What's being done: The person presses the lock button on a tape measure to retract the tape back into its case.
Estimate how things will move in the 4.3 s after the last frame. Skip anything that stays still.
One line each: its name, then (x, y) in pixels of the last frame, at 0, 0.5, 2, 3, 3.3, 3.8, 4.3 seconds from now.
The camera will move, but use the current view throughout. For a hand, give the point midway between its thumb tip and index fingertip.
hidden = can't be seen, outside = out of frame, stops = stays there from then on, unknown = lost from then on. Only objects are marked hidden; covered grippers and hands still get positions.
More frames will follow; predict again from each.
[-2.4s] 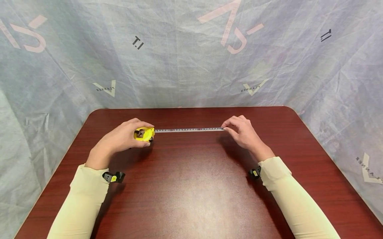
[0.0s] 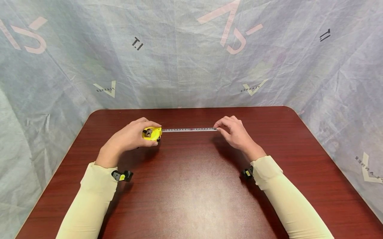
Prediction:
yellow tape measure: (152, 133) (153, 133) (156, 133) (159, 133) (160, 133) (163, 134) (164, 134)
left hand: (158, 136) (159, 136) (162, 136) (165, 136) (167, 136) unknown
right hand: (217, 129) (215, 129) (210, 129) (206, 129) (204, 130) (202, 131) (199, 130)

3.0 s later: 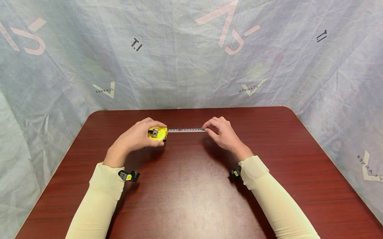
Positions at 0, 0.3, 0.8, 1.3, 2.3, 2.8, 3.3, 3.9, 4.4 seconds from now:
yellow tape measure: (158, 133) (159, 134) (162, 134) (163, 134) (166, 135) (168, 135) stops
right hand: (205, 130) (203, 130) (201, 131) (198, 131) (194, 131) (192, 131) (191, 132) (189, 132) (187, 133)

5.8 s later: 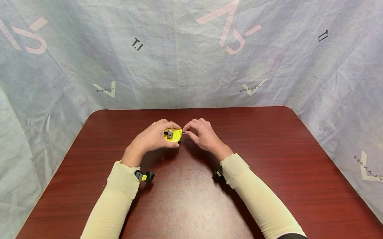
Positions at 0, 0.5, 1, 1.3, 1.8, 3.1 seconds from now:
yellow tape measure: (173, 135) (173, 136) (173, 136) (171, 136) hidden (148, 142)
right hand: (185, 133) (185, 133) (185, 133) (188, 132) (191, 134) (219, 136)

